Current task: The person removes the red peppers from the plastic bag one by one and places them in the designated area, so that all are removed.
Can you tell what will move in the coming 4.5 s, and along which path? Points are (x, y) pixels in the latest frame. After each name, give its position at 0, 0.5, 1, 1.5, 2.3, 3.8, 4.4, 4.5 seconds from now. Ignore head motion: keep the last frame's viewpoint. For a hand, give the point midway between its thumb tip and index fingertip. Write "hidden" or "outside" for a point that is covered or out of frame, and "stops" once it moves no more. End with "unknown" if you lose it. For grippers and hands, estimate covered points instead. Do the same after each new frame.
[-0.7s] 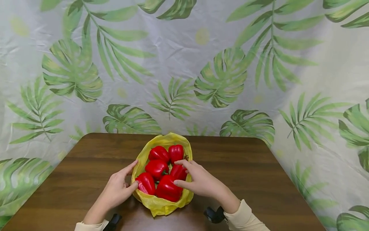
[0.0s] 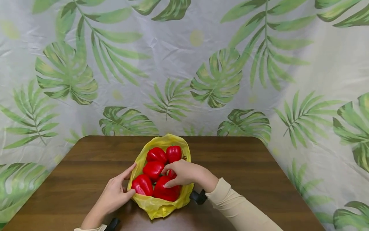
red bell pepper: (167, 189) (165, 186) (166, 186) (167, 184) (175, 162) (205, 146) (209, 150) (209, 151)
right hand: (168, 180) (165, 183) (166, 182) (166, 179) (174, 157) (209, 141) (214, 145) (214, 146)

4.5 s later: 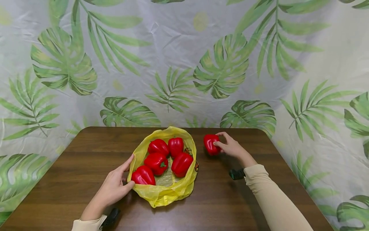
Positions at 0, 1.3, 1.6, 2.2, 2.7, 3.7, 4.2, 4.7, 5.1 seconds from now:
right hand: (217, 139) (219, 142) (219, 141) (220, 134) (211, 133) (185, 144) (178, 150) (178, 151) (174, 154)

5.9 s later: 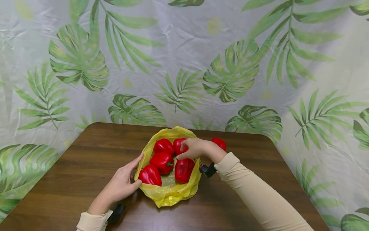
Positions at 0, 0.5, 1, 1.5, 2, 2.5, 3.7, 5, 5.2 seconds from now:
red bell pepper: (184, 171) (185, 171) (184, 171) (182, 172) (180, 171) (179, 164) (191, 149) (224, 141) (230, 141)
right hand: (182, 155) (186, 158) (184, 164) (183, 167) (180, 165) (180, 159) (191, 143) (225, 135) (230, 135)

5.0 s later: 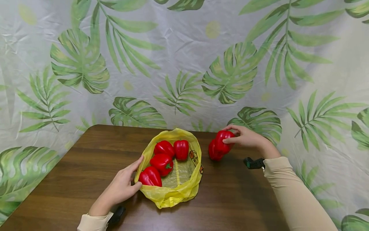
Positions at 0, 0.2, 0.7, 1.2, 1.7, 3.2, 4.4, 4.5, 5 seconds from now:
red bell pepper: (224, 142) (230, 142) (234, 145) (238, 149) (237, 152) (231, 151) stops
right hand: (224, 136) (229, 136) (235, 139) (239, 143) (237, 146) (233, 145) (229, 129) (226, 127) (196, 134)

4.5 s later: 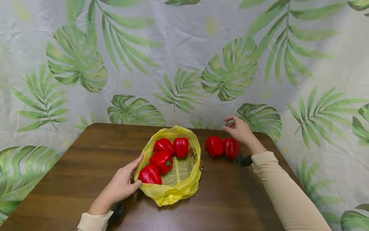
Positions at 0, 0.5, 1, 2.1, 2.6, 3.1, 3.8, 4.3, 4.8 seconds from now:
red bell pepper: (180, 147) (180, 147) (180, 147) (180, 148) (180, 149) (180, 152) stops
right hand: (225, 125) (195, 132) (184, 136) (180, 139) (179, 141) (181, 144) (181, 149) stops

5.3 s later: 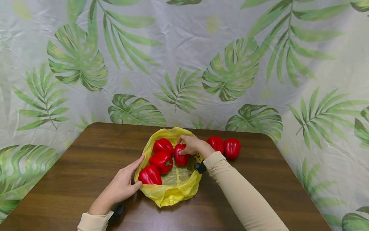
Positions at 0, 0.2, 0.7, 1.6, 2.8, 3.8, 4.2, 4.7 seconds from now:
red bell pepper: (181, 155) (181, 155) (181, 156) (186, 147) (209, 139) (228, 135) (236, 136) (245, 139)
right hand: (181, 149) (181, 149) (181, 150) (187, 139) (210, 132) (230, 129) (238, 128) (247, 131)

